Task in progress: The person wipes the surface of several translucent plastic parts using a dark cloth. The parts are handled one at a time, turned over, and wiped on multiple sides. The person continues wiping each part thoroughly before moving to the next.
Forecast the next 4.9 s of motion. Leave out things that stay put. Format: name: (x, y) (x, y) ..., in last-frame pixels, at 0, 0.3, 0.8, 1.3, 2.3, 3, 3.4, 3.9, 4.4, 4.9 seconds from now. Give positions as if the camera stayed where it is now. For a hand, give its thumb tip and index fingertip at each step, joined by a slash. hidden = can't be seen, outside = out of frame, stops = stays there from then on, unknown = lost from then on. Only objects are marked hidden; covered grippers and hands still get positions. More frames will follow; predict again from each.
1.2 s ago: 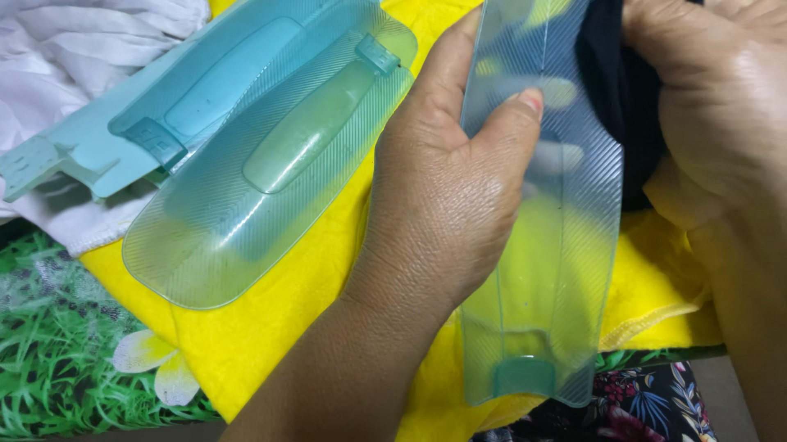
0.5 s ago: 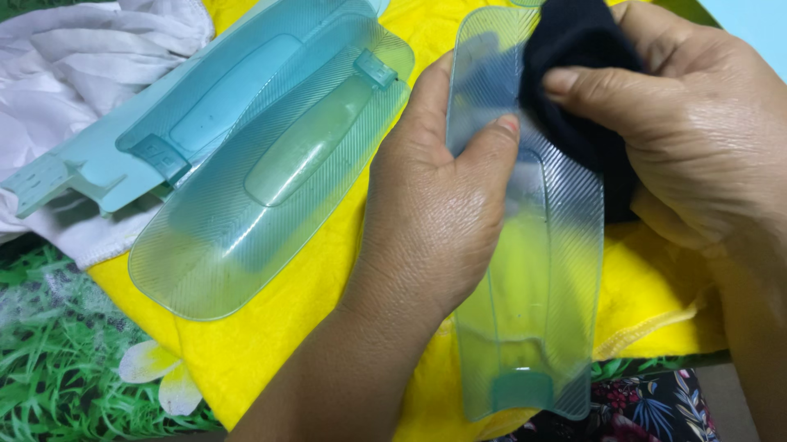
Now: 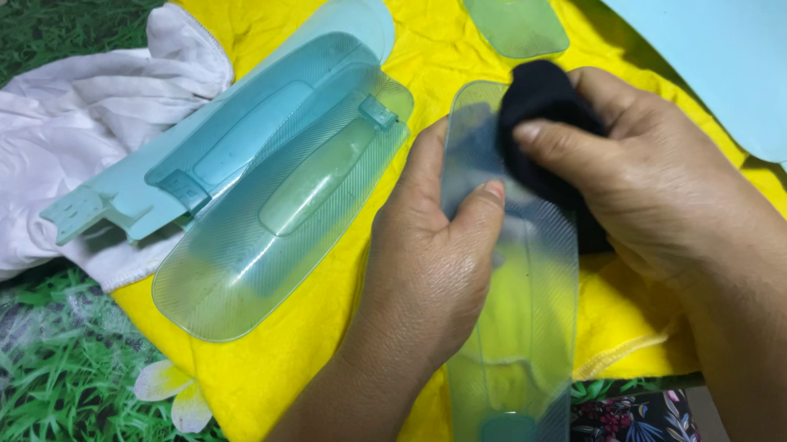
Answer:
translucent ribbed teal plastic fan blade: (510, 268) (518, 267) (515, 278) (429, 299) (489, 315) (486, 323) (485, 324) (465, 299) (478, 301) (470, 304)
black cloth: (550, 145) (568, 135) (571, 141) (551, 212) (569, 214) (548, 225) (563, 222) (575, 214) (565, 213) (554, 220)
left hand: (499, 179)/(470, 109) (509, 184)/(490, 115) (516, 190)/(516, 139) (420, 280)/(445, 198) (480, 268)/(472, 163) (471, 296)/(470, 190) (464, 300)/(470, 190) (436, 270)/(410, 148) (462, 287)/(445, 169) (446, 279)/(420, 160)
right hand: (531, 129)/(519, 111) (554, 92)/(528, 104) (564, 101)/(538, 111) (530, 179)/(503, 162) (556, 167)/(539, 146) (527, 193)/(511, 175) (556, 177)/(526, 166) (576, 179)/(542, 169) (560, 181)/(531, 165) (542, 211)/(516, 179)

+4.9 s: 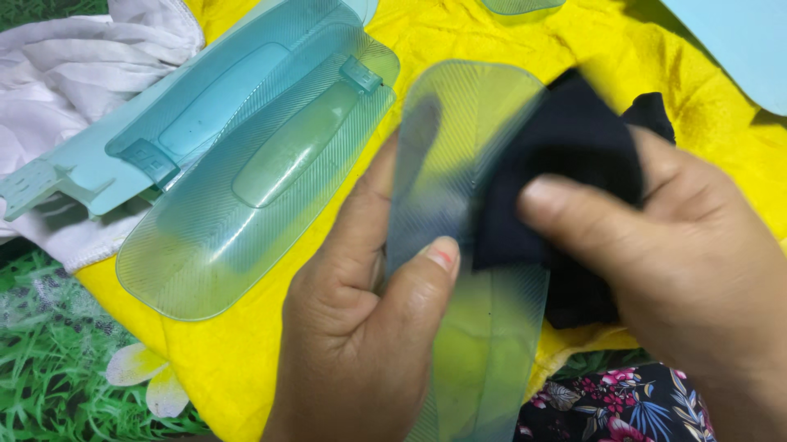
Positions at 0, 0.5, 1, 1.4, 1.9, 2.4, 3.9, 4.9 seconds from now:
translucent ribbed teal plastic fan blade: (470, 285) (482, 273) (488, 275) (485, 280) (483, 285) (475, 275) (478, 286) (481, 245)
black cloth: (563, 190) (577, 172) (568, 158) (566, 161) (565, 167) (581, 151) (574, 163) (582, 143)
left hand: (443, 257)/(412, 120) (459, 249)/(437, 117) (470, 255)/(453, 120) (465, 262)/(456, 131) (460, 262)/(450, 137) (450, 246)/(422, 114) (467, 248)/(464, 119) (452, 266)/(464, 146)
right hand: (551, 180)/(521, 145) (553, 138)/(527, 106) (548, 90)/(513, 72) (550, 94)/(524, 101) (537, 117)/(510, 104) (620, 62)/(532, 64) (563, 106)/(532, 101) (576, 50)/(539, 61)

